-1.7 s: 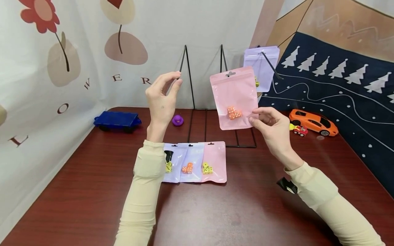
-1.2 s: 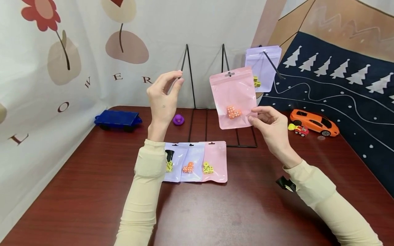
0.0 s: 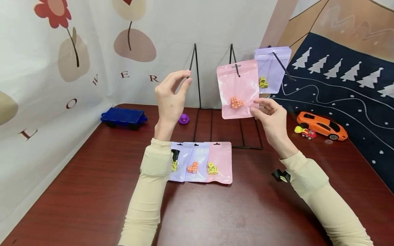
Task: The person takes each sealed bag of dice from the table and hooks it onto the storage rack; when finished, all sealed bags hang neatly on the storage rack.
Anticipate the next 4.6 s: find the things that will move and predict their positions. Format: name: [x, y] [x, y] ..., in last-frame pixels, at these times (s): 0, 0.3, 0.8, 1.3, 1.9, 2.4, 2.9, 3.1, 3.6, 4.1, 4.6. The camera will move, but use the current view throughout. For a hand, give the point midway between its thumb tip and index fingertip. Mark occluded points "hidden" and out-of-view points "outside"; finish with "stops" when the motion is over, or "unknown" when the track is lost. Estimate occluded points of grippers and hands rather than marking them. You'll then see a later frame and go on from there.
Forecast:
pink bag with orange dice: [238, 90] [236, 85] [235, 80] [234, 76] [230, 73] [231, 70] stops
right hand: [247, 104] [244, 100] [242, 94] [240, 90] [237, 85] [237, 83] [237, 82] [238, 82] [243, 84] [235, 109] [238, 127]

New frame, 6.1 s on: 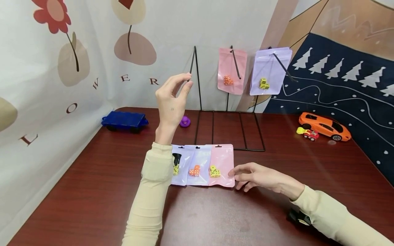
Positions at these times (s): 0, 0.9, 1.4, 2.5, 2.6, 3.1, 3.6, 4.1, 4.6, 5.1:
pink bag with yellow dice: [222, 165] [229, 152] [229, 137] [233, 116] [234, 113] [241, 107] [240, 105] [238, 103] [238, 98] [237, 92]
right hand: [227, 179] [237, 163] [240, 152] [245, 136] [246, 134] [250, 129] [249, 126] [246, 122] [244, 117] [244, 111]

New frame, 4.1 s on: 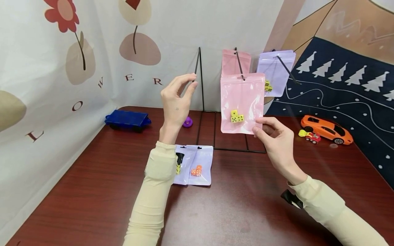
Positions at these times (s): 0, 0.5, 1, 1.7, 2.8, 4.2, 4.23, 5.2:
pink bag with yellow dice: [243, 104] [242, 100] [241, 93] [239, 86] [235, 76] stops
right hand: [250, 124] [247, 119] [247, 112] [243, 103] [239, 92] [274, 81] [276, 81] [291, 83]

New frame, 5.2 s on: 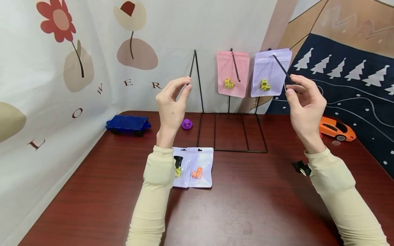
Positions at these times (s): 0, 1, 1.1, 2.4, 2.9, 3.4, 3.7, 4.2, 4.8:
lavender bag with yellow dice: [182, 168] [182, 168] [182, 168] [180, 166] [184, 157] [187, 145] [186, 137] [190, 128] [187, 112]
left hand: [186, 83] [176, 132] [174, 137] [161, 166] [164, 159] [165, 151] [163, 145] [167, 138] [166, 123]

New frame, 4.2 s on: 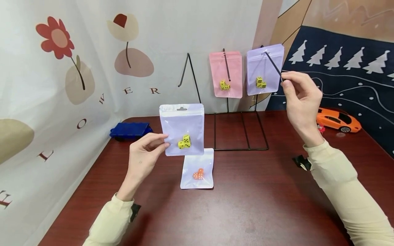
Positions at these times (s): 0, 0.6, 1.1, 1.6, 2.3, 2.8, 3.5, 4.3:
lavender bag with yellow dice: [183, 130] [178, 114] [179, 110] [179, 107] [181, 101] [185, 98] [189, 90] [191, 82]
left hand: [162, 141] [160, 126] [161, 121] [162, 119] [166, 111] [168, 108] [173, 98] [174, 89]

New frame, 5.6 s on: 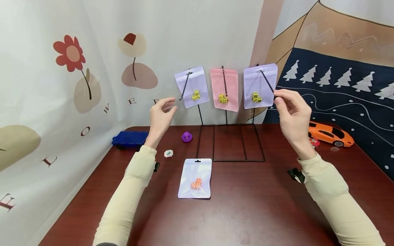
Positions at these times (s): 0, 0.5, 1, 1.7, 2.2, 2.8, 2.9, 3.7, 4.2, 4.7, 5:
lavender bag with orange dice: [195, 178] [195, 178] [195, 178] [195, 177] [198, 177] [199, 174] [199, 171] [198, 160] [197, 150] [188, 134] [185, 130]
left hand: [170, 103] [180, 141] [186, 157] [178, 178] [180, 181] [183, 176] [183, 175] [181, 164] [177, 155] [167, 141] [166, 137]

